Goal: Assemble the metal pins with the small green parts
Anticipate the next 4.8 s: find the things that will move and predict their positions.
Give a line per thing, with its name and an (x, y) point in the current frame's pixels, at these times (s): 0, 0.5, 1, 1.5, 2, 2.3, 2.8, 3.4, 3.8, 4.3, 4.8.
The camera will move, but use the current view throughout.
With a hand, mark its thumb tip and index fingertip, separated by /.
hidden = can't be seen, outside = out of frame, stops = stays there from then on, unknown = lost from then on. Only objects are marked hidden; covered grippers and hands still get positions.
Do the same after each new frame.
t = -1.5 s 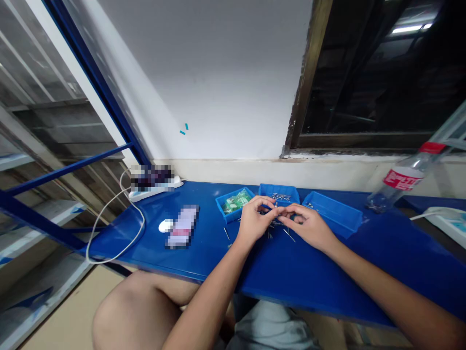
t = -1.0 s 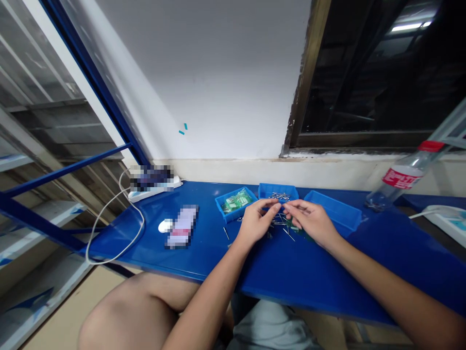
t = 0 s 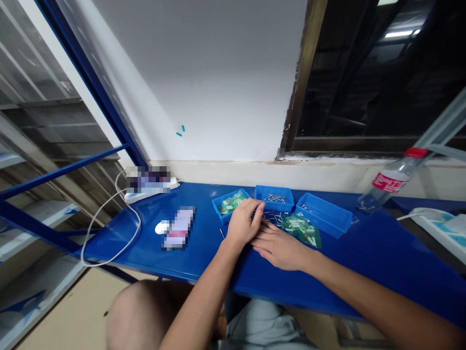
left hand: (264, 207)/(268, 208) (271, 213)/(274, 214) (267, 209)/(270, 212) (270, 209)/(275, 207) (274, 209)/(277, 209) (271, 211)/(271, 208) (265, 212)/(273, 204) (267, 213)/(274, 198) (275, 210)/(275, 204) (269, 214)/(273, 206) (275, 210)/(276, 209)
right hand: (257, 250)/(243, 244) (261, 241)/(255, 243) (264, 235)/(252, 238) (276, 218)/(267, 217) (279, 214)/(273, 210) (277, 214)/(270, 210) (272, 209)/(267, 209) (274, 212)/(272, 207) stops

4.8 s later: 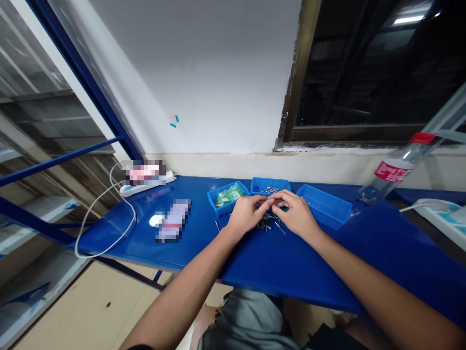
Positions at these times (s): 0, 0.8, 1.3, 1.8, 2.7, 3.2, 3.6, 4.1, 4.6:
left hand: (272, 203)/(273, 202) (269, 202)/(271, 200) (266, 207)/(269, 201) (267, 204)/(262, 182) (269, 217)/(274, 213) (266, 204)/(270, 192) (273, 203)/(270, 199) (273, 203)/(270, 194) (268, 206)/(268, 189)
right hand: (274, 205)/(269, 202) (273, 205)/(268, 203) (269, 204)/(270, 202) (272, 203)/(272, 196) (295, 192)/(299, 196) (278, 202)/(272, 200) (273, 206)/(273, 204) (275, 209)/(272, 198) (271, 207)/(268, 204)

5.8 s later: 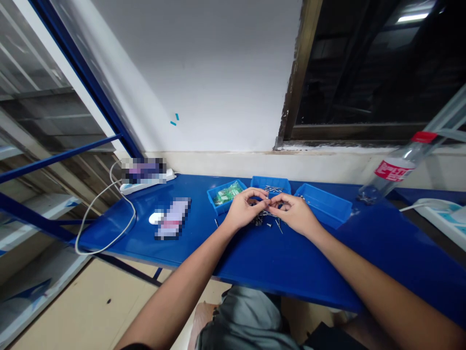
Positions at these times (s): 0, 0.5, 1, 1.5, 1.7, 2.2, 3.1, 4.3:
metal pin: (269, 203) (272, 200) (274, 199) (276, 195) (275, 196) (274, 198) (271, 198) (267, 204)
left hand: (271, 202)/(268, 202) (272, 203)/(274, 201) (272, 203)/(276, 197) (273, 220)/(276, 212) (267, 216)/(273, 214) (266, 213)/(269, 205) (265, 202)/(268, 191) (270, 209)/(269, 200)
right hand: (267, 208)/(269, 206) (270, 204)/(265, 204) (271, 202)/(271, 201) (276, 192)/(274, 202) (275, 194)/(273, 203) (274, 197)/(274, 205) (273, 202)/(270, 201) (272, 209)/(266, 205)

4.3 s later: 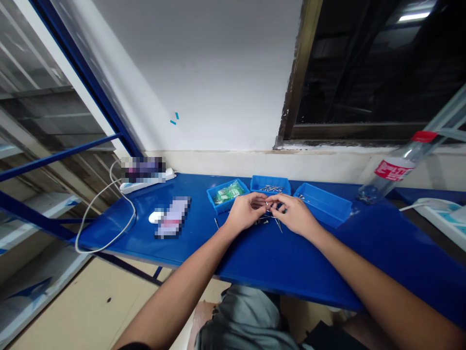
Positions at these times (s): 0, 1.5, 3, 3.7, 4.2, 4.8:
metal pin: (267, 203) (270, 202) (273, 197) stops
left hand: (269, 209)/(269, 200) (271, 205)/(268, 189) (263, 212)/(272, 209) (266, 200)/(271, 194) (269, 199)/(275, 193) (269, 202)/(268, 186)
right hand: (272, 208)/(266, 204) (271, 204)/(268, 202) (273, 196)/(273, 203) (266, 205)/(272, 201) (268, 204)/(278, 198) (273, 195)/(276, 197)

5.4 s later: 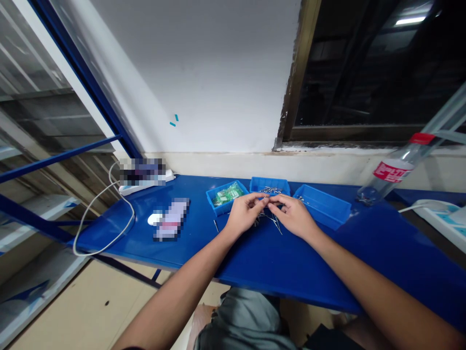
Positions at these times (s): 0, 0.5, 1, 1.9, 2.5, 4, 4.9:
left hand: (269, 200)/(270, 198) (266, 198)/(268, 194) (267, 207)/(265, 196) (269, 203)/(265, 183) (251, 218)/(257, 210) (246, 210)/(255, 206) (273, 200)/(269, 193)
right hand: (269, 205)/(265, 206) (273, 200)/(270, 200) (269, 205)/(267, 202) (271, 202)/(270, 202) (273, 196)/(273, 207) (269, 203)/(275, 216) (275, 200)/(273, 195)

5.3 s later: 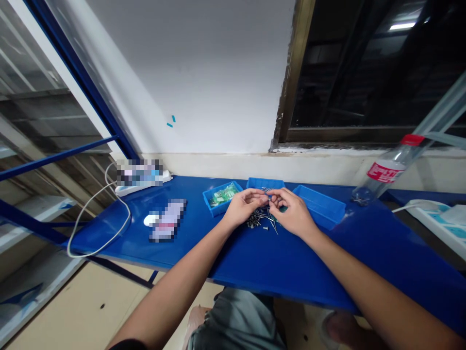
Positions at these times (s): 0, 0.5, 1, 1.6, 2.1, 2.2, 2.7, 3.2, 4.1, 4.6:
left hand: (269, 201)/(266, 195) (267, 205)/(268, 200) (261, 206)/(265, 192) (266, 204)/(267, 206) (263, 207)/(265, 202) (261, 207)/(265, 198) (269, 204)/(269, 204) (263, 205)/(265, 195) (278, 226)/(282, 216) (283, 229)/(286, 225)
right hand: (271, 204)/(266, 196) (270, 201)/(265, 197) (269, 206)/(267, 201) (271, 204)/(266, 202) (268, 205)/(266, 203) (268, 206)/(266, 202) (270, 206)/(266, 203) (267, 204)/(267, 199) (289, 194)/(292, 194) (282, 196)/(284, 194)

